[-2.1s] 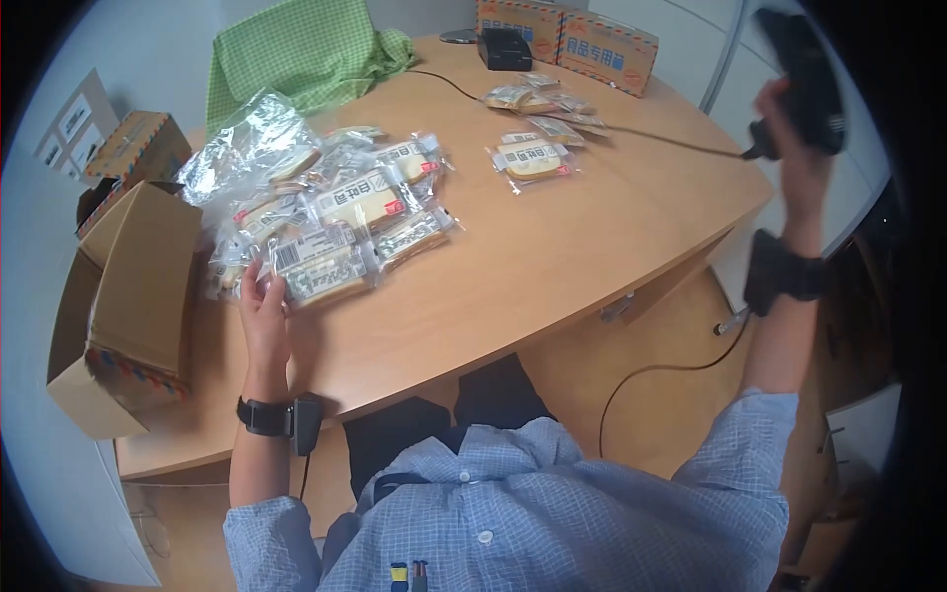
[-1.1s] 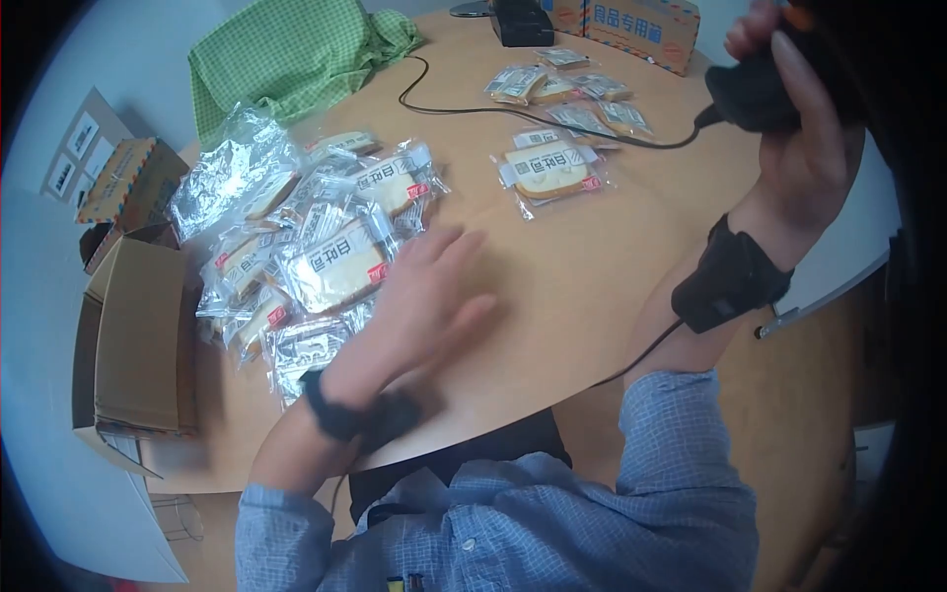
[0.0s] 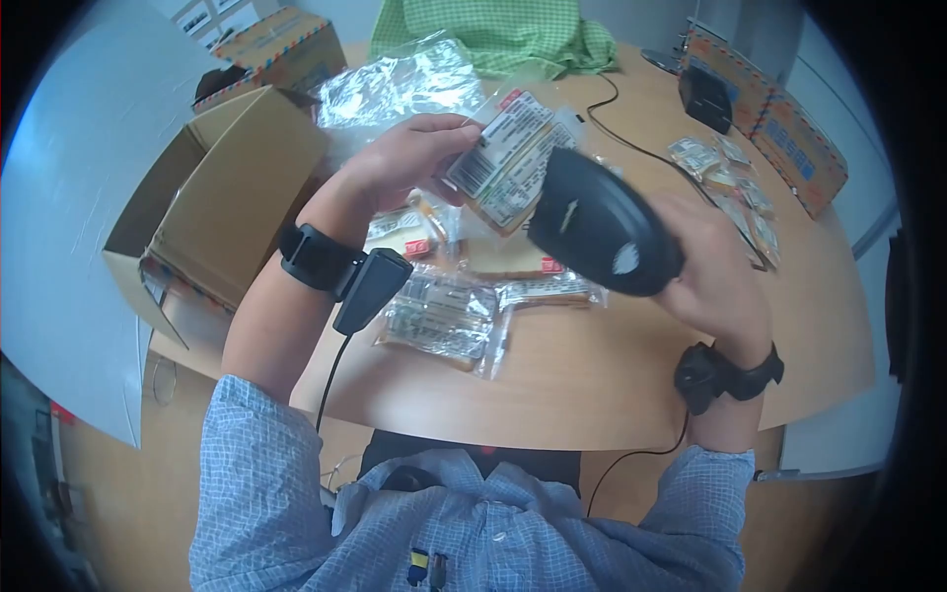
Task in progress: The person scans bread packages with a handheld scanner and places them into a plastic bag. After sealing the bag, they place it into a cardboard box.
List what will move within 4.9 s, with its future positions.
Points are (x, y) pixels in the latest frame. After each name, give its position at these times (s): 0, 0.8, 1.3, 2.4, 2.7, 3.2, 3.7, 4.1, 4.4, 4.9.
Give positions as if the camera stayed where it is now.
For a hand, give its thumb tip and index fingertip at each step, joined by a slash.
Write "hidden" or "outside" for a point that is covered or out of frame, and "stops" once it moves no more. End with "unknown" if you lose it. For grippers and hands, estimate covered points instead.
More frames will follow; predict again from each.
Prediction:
black handheld barcode scanner: (599, 222) (666, 167) (769, 192) (707, 193) (613, 246) (649, 224) (731, 221) (791, 246) (773, 240) (789, 248)
wrapped bread slice: (511, 157) (423, 223) hidden hidden hidden (416, 249) stops
wrapped bread slice: (715, 233) (715, 233) (715, 233) (597, 177) (559, 180) (466, 119) (465, 152) (465, 175) stops
left hand: (480, 131)/(490, 136) (416, 253)/(408, 190) (489, 264)/(516, 181) (573, 143)/(566, 147) (534, 151)/(526, 151) (434, 141)/(439, 127) (517, 196)/(516, 178) (699, 256)/(705, 232) (721, 251)/(715, 247) (717, 254)/(708, 252)
right hand: (638, 258)/(630, 202) (679, 218)/(682, 171) (754, 223)/(770, 211) (713, 230)/(726, 201) (630, 282)/(630, 235) (650, 261)/(659, 234) (723, 255)/(741, 238) (761, 258)/(778, 259) (751, 257)/(771, 257) (768, 260)/(783, 262)

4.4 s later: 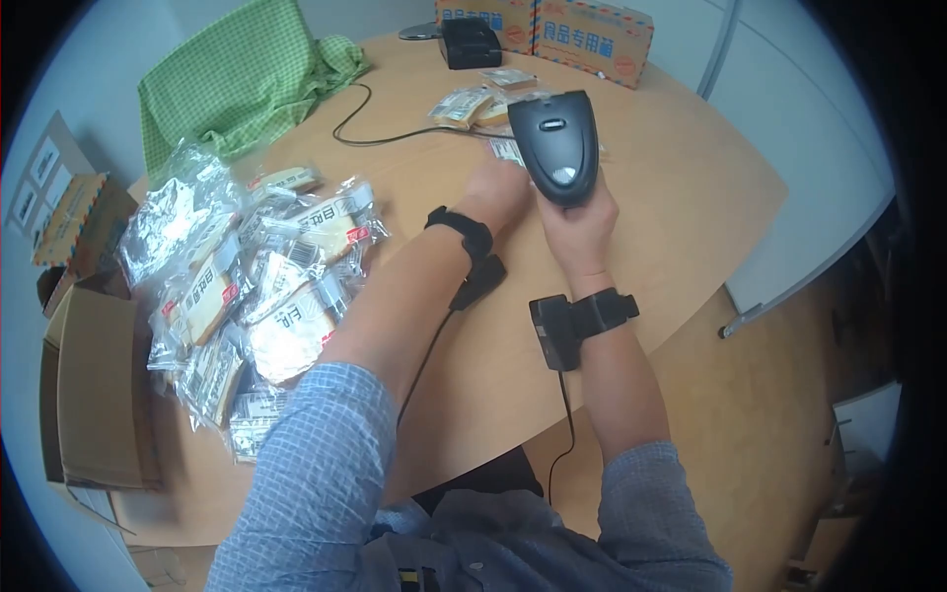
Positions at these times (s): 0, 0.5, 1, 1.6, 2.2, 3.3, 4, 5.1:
black handheld barcode scanner: (556, 144) (581, 139) (591, 138) (525, 155) (431, 229) (504, 160) (462, 190) (457, 192)
wrapped bread slice: (507, 151) (520, 159) (536, 223) (429, 192) (276, 243) hidden hidden (255, 297)
wrapped bread slice: (460, 105) (460, 105) (460, 105) (460, 105) (460, 105) (467, 103) (391, 98) (241, 214)
left hand: (523, 185)/(518, 184) (519, 192)/(510, 195) (523, 232)/(528, 190) (408, 174)/(391, 157) (252, 218)/(254, 195) (461, 112)/(441, 108) (371, 109)/(383, 117) (216, 191)/(227, 198)
right hand: (538, 180)/(565, 163) (560, 169)/(583, 159) (567, 169)/(585, 159) (530, 199)/(542, 175) (458, 262)/(451, 227) (514, 192)/(528, 157) (485, 225)/(485, 186) (473, 228)/(476, 193)

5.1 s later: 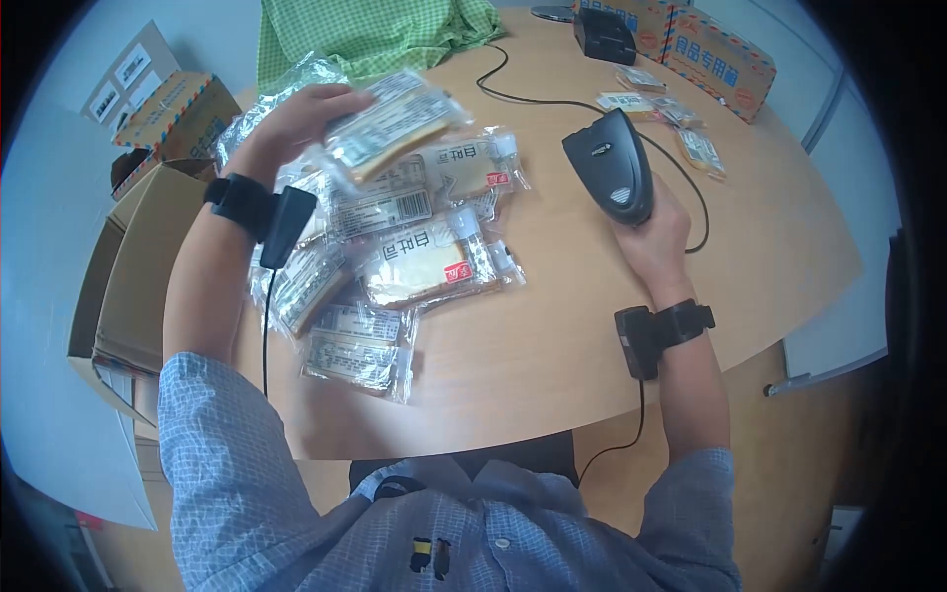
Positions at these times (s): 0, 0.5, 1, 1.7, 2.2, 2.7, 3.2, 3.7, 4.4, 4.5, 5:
black handheld barcode scanner: (610, 166) (606, 159) (653, 194) (644, 222) stops
wrapped bread slice: (700, 151) (700, 151) (700, 151) (700, 151) (700, 151) (700, 151) (700, 151) (700, 151) (700, 151) (709, 159) (616, 87)
wrapped bread slice: (641, 78) (641, 78) (641, 78) (641, 78) (641, 78) (641, 78) (638, 83) (649, 94) (624, 115) (619, 119) (590, 143)
wrapped bread slice: (627, 104) (627, 104) (627, 104) (656, 109) (607, 178) (601, 179) stops
wrapped bread slice: (673, 111) (673, 111) (673, 111) (673, 111) (655, 166) (659, 176) stops
left hand: (371, 94)/(373, 107) (501, 73)/(485, 64) (628, 115)/(625, 74) (666, 120)/(665, 109) (647, 133)/(642, 129) (643, 102)/(637, 81) (626, 103)/(622, 100) (642, 103)/(634, 84) (714, 167)/(714, 138) (709, 177)/(709, 146) (605, 87)/(611, 71)
right hand: (616, 204)/(627, 172) (622, 201)/(631, 166) (667, 216)/(674, 188) (666, 244)/(671, 218) (664, 243)/(671, 226) (677, 241)/(675, 229) (679, 243)/(677, 226) (675, 238)/(675, 222) (671, 241)/(673, 222) (675, 241)/(674, 222) (669, 240)/(668, 214)

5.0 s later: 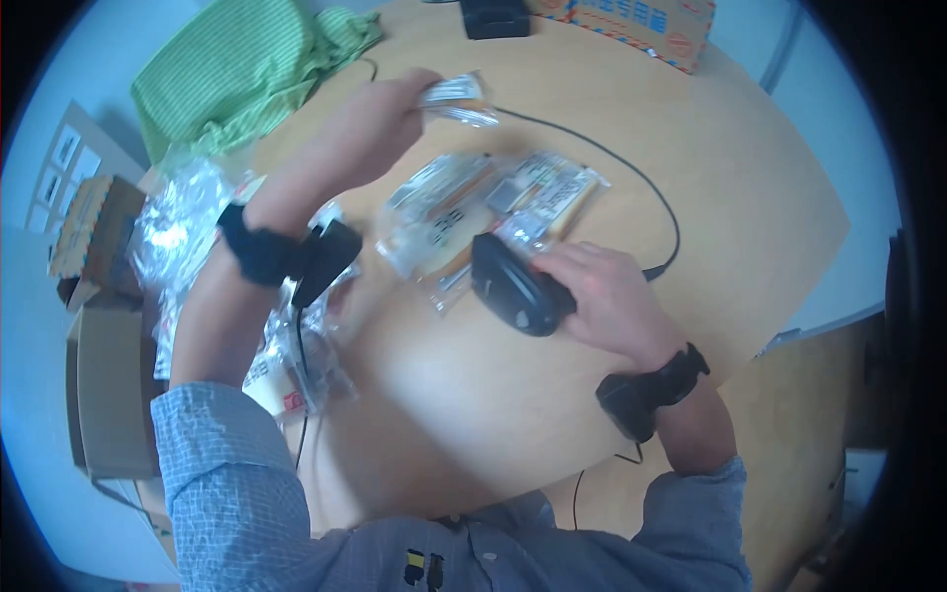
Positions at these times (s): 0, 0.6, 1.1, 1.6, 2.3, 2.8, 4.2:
black handheld barcode scanner: (518, 286) (367, 284) (288, 285) (272, 339) (263, 336) (277, 344) (486, 189)
wrapped bread slice: (453, 98) (219, 309) (205, 356) (152, 391) (170, 462) (151, 388) (154, 414)
left hand: (419, 115)/(433, 82) (186, 314)/(213, 283) (181, 336)/(202, 314) (170, 353)/(185, 364) (145, 380)/(186, 367) (151, 369)/(149, 303) (298, 441)/(284, 379)
right hand: (554, 301)/(546, 269) (405, 336)/(374, 282) (311, 332)/(295, 299) (289, 387)/(274, 348) (284, 374)/(268, 332) (301, 379)/(279, 338) (463, 248)/(493, 219)

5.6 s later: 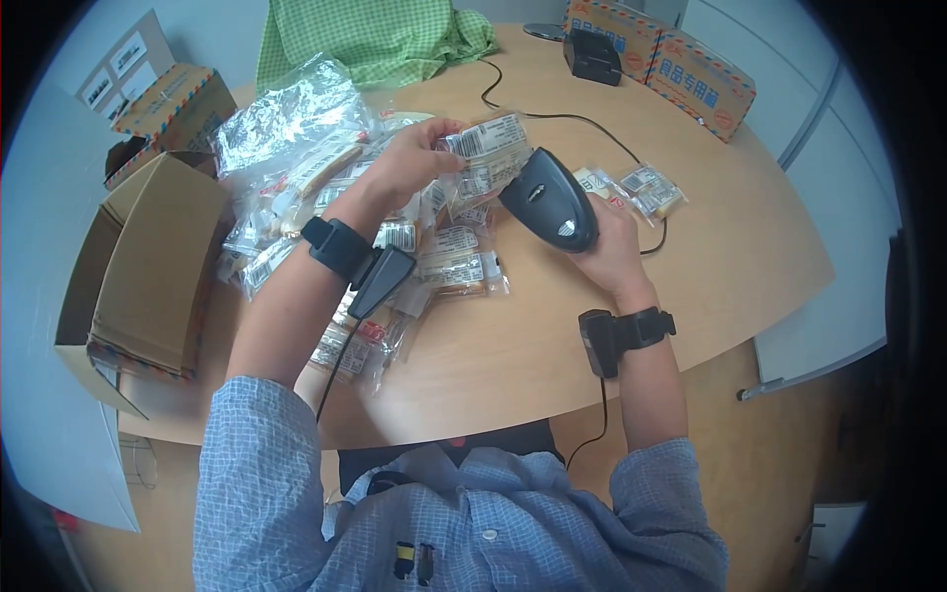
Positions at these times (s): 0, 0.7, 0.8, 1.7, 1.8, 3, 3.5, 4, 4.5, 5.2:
black handheld barcode scanner: (550, 200) (653, 170) (649, 170) (566, 189) (559, 193) (578, 177) (615, 171) (602, 172) (608, 173) (522, 206)
wrapped bread slice: (598, 188) (598, 188) (598, 188) (481, 125) (476, 134) hidden (464, 125) stops
wrapped bread slice: (651, 192) (651, 192) (651, 192) (651, 192) (651, 192) (651, 192) (651, 192) (651, 192) (623, 169) (475, 150)
left hand: (463, 161)/(469, 134) (438, 137)/(432, 104) (533, 181)/(529, 148) (440, 106)/(455, 114) (438, 112)/(454, 123) (535, 152)/(537, 134) (624, 190)/(620, 177) (624, 194)/(617, 185) (583, 162)/(578, 155) (425, 125)/(428, 113)
right hand: (558, 234)/(566, 202) (625, 193)/(647, 180) (620, 195)/(641, 182) (570, 223)/(580, 189) (564, 228)/(572, 191) (580, 210)/(600, 187) (609, 196)/(634, 178) (597, 199)/(627, 173) (600, 200)/(625, 182) (537, 238)/(543, 203)

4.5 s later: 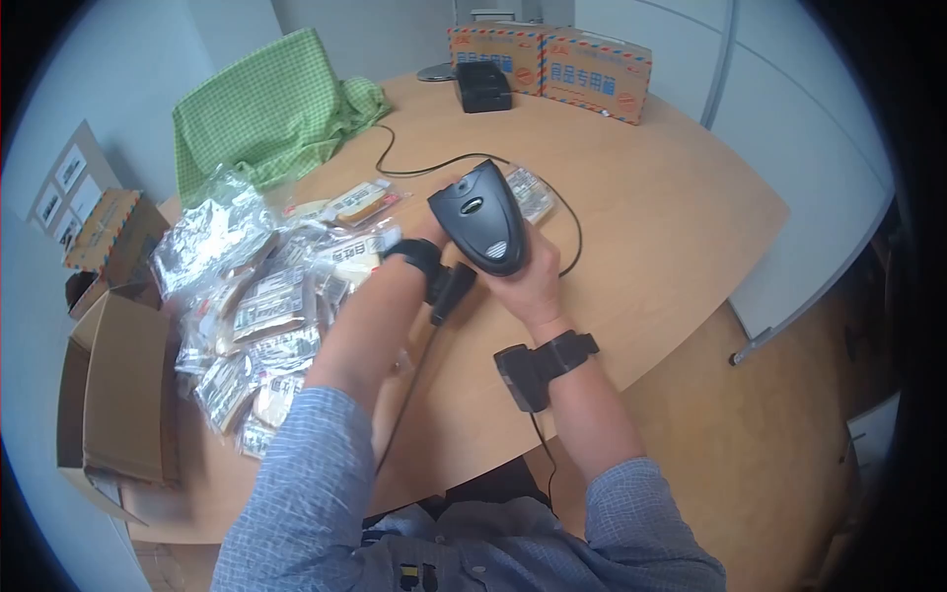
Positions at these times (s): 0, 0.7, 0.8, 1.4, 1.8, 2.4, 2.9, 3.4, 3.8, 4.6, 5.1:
black handheld barcode scanner: (481, 218) (406, 279) (411, 273) (429, 261) (448, 260) (533, 248) (565, 246) (556, 250) stops
wrapped bread slice: (527, 194) (352, 238) (344, 242) (250, 300) (248, 304) (237, 326) (232, 376) (246, 397) (254, 393) (221, 392) (221, 392)
wrapped bread slice: (362, 260) (362, 260) (362, 260) (362, 260) (362, 260) (362, 260) (362, 260) (362, 260) (340, 267) (293, 269) (293, 269)
left hand: (476, 206)/(469, 200) (299, 229)/(298, 218) (288, 235)/(288, 223) (180, 318)/(169, 299) (281, 370)/(262, 320) (277, 392)/(254, 346) (294, 463)/(256, 387) (298, 467)/(252, 393) (298, 461)/(257, 388) (188, 364)/(175, 321) (233, 230)/(240, 205)
right hand: (477, 251)/(497, 223) (423, 308)/(417, 275) (429, 304)/(426, 271) (444, 291)/(441, 256) (467, 282)/(458, 254) (549, 264)/(540, 234) (598, 249)/(567, 213) (357, 286)/(365, 251) (331, 290)/(337, 256) (334, 207)/(342, 185) (326, 234)/(326, 225)

